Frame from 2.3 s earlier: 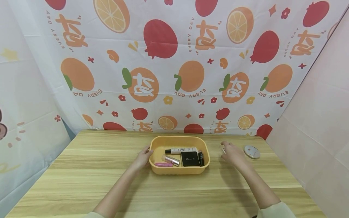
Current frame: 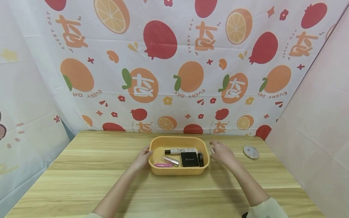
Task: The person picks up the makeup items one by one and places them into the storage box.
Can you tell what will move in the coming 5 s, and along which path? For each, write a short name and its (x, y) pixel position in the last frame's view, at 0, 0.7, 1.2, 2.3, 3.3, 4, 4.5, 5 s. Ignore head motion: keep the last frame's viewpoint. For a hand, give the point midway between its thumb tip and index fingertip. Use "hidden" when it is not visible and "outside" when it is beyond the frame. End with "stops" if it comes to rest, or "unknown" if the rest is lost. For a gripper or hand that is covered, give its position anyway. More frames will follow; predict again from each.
small clear peach cosmetic bottle: (212, 150) (212, 151) (211, 151) (205, 151) (200, 150) (196, 150) (194, 151) (191, 150)
right hand: (203, 150) (202, 150) (201, 151) (195, 151) (189, 149) (185, 148) (182, 149) (179, 147)

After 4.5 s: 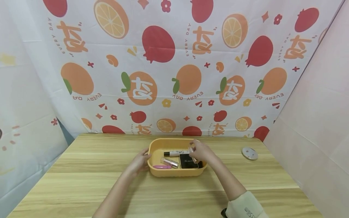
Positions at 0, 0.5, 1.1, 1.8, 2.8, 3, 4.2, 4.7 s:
small clear peach cosmetic bottle: (192, 152) (189, 151) (185, 151) (184, 152) (181, 151) (180, 151) (173, 151) (172, 151)
right hand: (181, 150) (177, 148) (174, 148) (173, 149) (170, 148) (170, 148) (161, 148) (160, 149)

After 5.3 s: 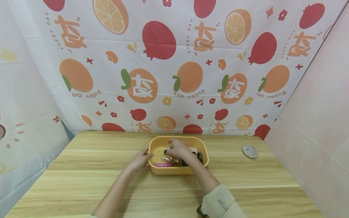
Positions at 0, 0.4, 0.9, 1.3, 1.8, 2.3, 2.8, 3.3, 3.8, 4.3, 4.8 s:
small clear peach cosmetic bottle: (168, 151) (166, 151) (164, 152) (154, 158) stops
right hand: (158, 148) (156, 149) (153, 150) (151, 147) (153, 147) (154, 147) (155, 148) (156, 149) (159, 148) (163, 148) (168, 147)

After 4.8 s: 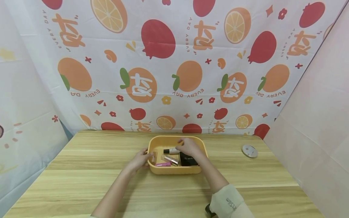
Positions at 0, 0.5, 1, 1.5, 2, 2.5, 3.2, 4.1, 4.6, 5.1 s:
right hand: (167, 147) (174, 145) (177, 144) (181, 143) (185, 142) (190, 141) (195, 140) (201, 139) (204, 140) (209, 141)

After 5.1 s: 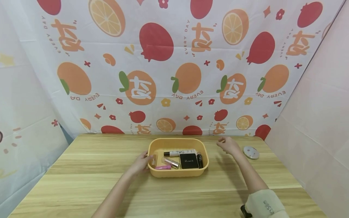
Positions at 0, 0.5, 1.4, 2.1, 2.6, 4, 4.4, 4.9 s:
right hand: (209, 142) (214, 143) (220, 144) (228, 145) (232, 146) (239, 148) stops

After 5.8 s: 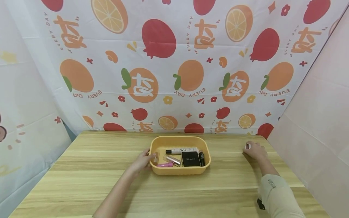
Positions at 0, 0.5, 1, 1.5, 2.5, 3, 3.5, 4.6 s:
round silver compact: (249, 147) (246, 147) (243, 145) (239, 143) (234, 142) (230, 141) (227, 141) (222, 142)
right hand: (238, 148) (235, 148) (232, 146) (226, 143) (221, 141) (218, 142) (215, 141) (209, 142)

